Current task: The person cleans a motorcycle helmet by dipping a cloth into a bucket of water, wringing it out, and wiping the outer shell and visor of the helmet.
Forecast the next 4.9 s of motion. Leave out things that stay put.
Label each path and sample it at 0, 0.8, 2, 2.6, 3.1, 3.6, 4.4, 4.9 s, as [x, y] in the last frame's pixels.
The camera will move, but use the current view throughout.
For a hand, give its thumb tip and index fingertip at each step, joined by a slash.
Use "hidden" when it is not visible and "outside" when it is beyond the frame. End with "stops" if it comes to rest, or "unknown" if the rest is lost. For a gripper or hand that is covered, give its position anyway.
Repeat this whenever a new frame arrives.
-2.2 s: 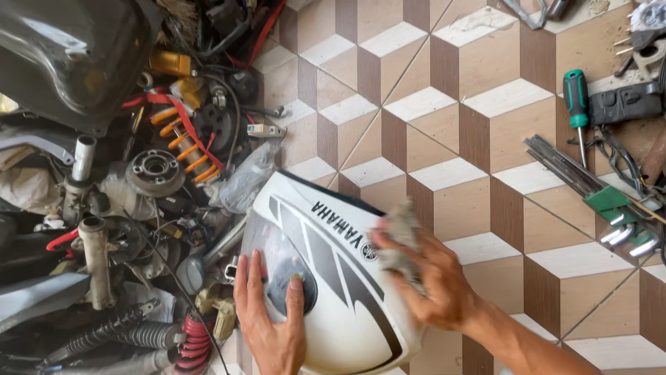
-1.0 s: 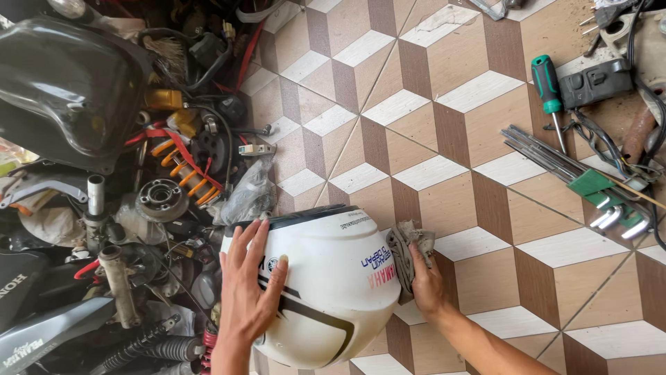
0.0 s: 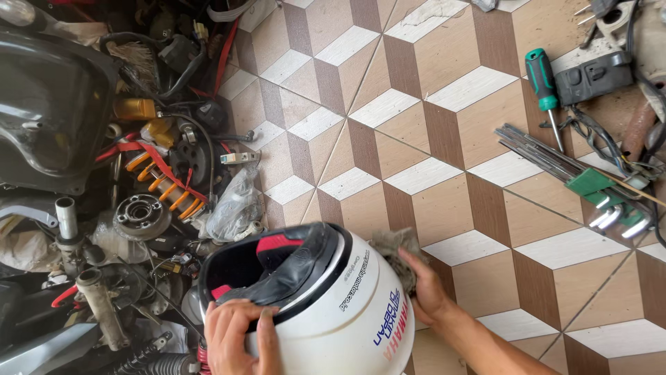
white Yamaha motorcycle helmet: [312, 307] [365, 292] [350, 323] [338, 299] [324, 286] [321, 285] [323, 285] [327, 284]
dirty grey-beige cloth rag: [398, 255] [420, 249] [470, 265] [434, 267] [414, 236] [406, 235] [411, 234] [417, 229]
left hand: [267, 312]/[266, 311] [276, 363]/[295, 322] outside/[287, 310] [348, 355]/[300, 305] [340, 340]/[275, 272] [338, 336]/[272, 272] stops
right hand: [404, 247]/[380, 243] [408, 279]/[398, 258] [475, 261]/[467, 223] [416, 290]/[406, 223] [374, 295]/[390, 204] [366, 293]/[384, 195] [374, 298]/[391, 192] [383, 289]/[400, 193]

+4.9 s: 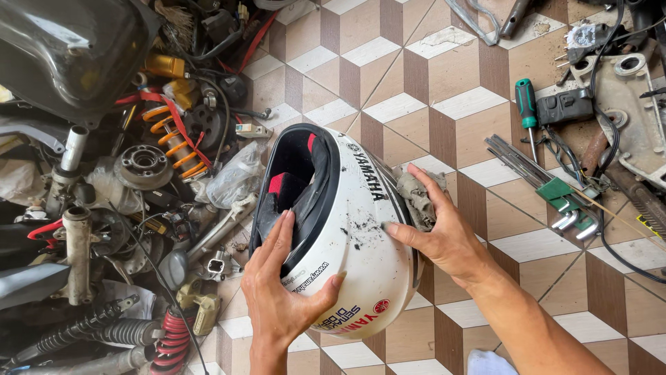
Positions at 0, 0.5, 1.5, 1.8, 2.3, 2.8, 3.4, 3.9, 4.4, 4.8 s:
dirty grey-beige cloth rag: [419, 195] [408, 183] [411, 184] [407, 184] [424, 194] [425, 204] [426, 204] [424, 195] [417, 192] [418, 194]
right hand: [388, 234]/[406, 170] [371, 229]/[392, 161] [379, 225]/[392, 162] [382, 231]/[396, 163] [399, 237]/[412, 177] [401, 233]/[410, 179] [402, 240]/[408, 181] [401, 233]/[406, 179] [393, 234]/[402, 179] [390, 229]/[399, 177]

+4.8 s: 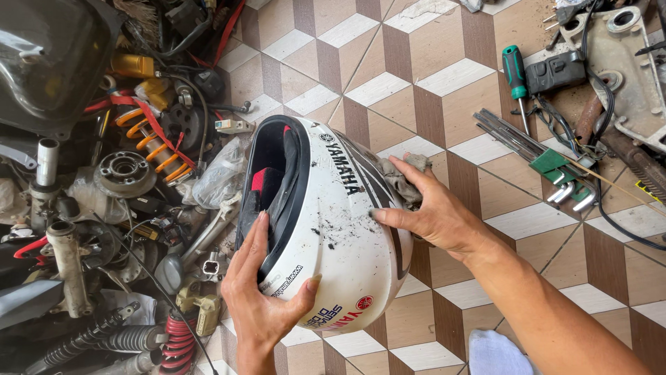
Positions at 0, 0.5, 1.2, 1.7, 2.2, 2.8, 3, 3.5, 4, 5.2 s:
white Yamaha motorcycle helmet: [326, 224] [327, 225] [329, 227] [324, 227] [314, 214] [308, 222] [303, 216] [305, 209] [300, 223] [298, 226]
dirty grey-beige cloth rag: [406, 179] [395, 168] [396, 170] [440, 191] [470, 174] [502, 238] [295, 270] [275, 246] [418, 165] [351, 159]
left hand: [315, 275]/[260, 216] [313, 280]/[262, 219] [311, 288]/[263, 223] [291, 295]/[247, 236] [286, 277]/[242, 248] [262, 274]/[259, 257] [269, 279]/[255, 253] [248, 282]/[244, 260] [231, 248]/[219, 225] [232, 247]/[226, 231]
right hand: [377, 220]/[387, 162] [374, 202]/[379, 157] [372, 209]/[379, 159] [431, 182]/[427, 161] [500, 159]/[502, 129] [310, 277]/[296, 263] [285, 311]/[272, 295] [307, 248]/[287, 233] [419, 151]/[408, 148] [324, 204]/[334, 166]

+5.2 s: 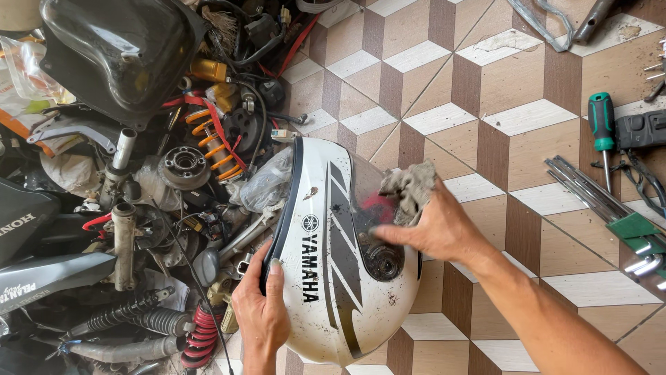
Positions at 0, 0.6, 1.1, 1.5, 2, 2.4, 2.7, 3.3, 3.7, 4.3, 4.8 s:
dirty grey-beige cloth rag: [410, 191] [417, 194] [412, 195] [412, 186] [412, 176] [382, 161] [374, 159] [372, 167] [378, 161] [370, 169] [368, 164]
right hand: [376, 234]/[389, 194] [380, 236]/[390, 197] [372, 235]/[387, 195] [365, 236]/[384, 191] [364, 231]/[382, 185] [351, 215]/[375, 173] [345, 212]/[370, 157] [350, 212]/[365, 168] [345, 214]/[362, 174] [344, 208]/[360, 181] [332, 189]/[343, 169]

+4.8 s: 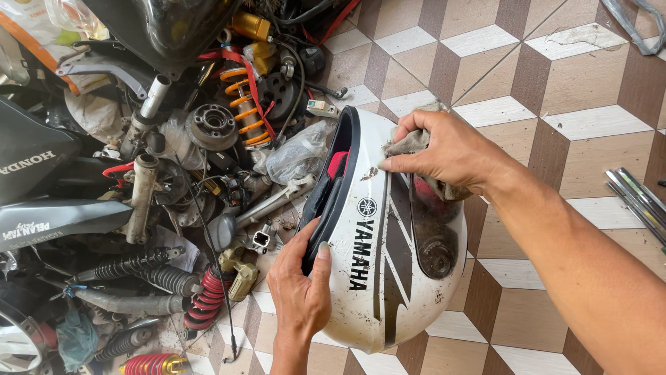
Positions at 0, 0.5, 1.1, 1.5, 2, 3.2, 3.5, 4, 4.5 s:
dirty grey-beige cloth rag: [425, 149] [421, 151] [422, 153] [423, 150] [416, 149] [415, 136] [409, 136] [436, 147] [435, 153]
right hand: [383, 170]/[395, 151] [379, 172]/[396, 152] [384, 176]/[402, 153] [387, 169]/[404, 152] [381, 171]/[400, 146] [385, 178]/[411, 152] [377, 194]/[401, 155] [405, 185]/[431, 156] [405, 209]/[431, 172]

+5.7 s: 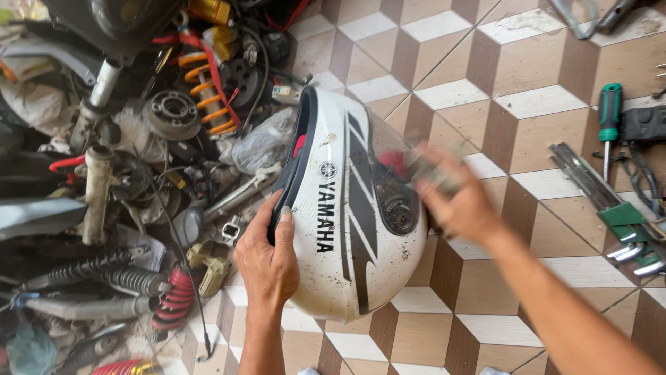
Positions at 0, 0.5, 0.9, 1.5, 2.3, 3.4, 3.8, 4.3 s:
white Yamaha motorcycle helmet: [348, 204] [345, 205] [341, 203] [365, 199] [339, 208] [353, 200] [335, 205] [343, 207]
dirty grey-beige cloth rag: [435, 177] [437, 230] [434, 224] [531, 204] [425, 106] [361, 248] [421, 187] [443, 161]
left hand: [284, 213]/[277, 192] [278, 211]/[274, 190] [274, 209]/[270, 189] [309, 192]/[315, 196] [308, 200]/[327, 194] [332, 204]/[349, 223] [339, 202]/[350, 219] [336, 208]/[345, 228]
right hand: [434, 175]/[432, 146] [410, 247]/[425, 199] [404, 242]/[420, 198] [519, 216]/[495, 184] [414, 114]/[415, 105] [356, 268]/[358, 230] [427, 214]/[428, 188] [449, 170]/[441, 159]

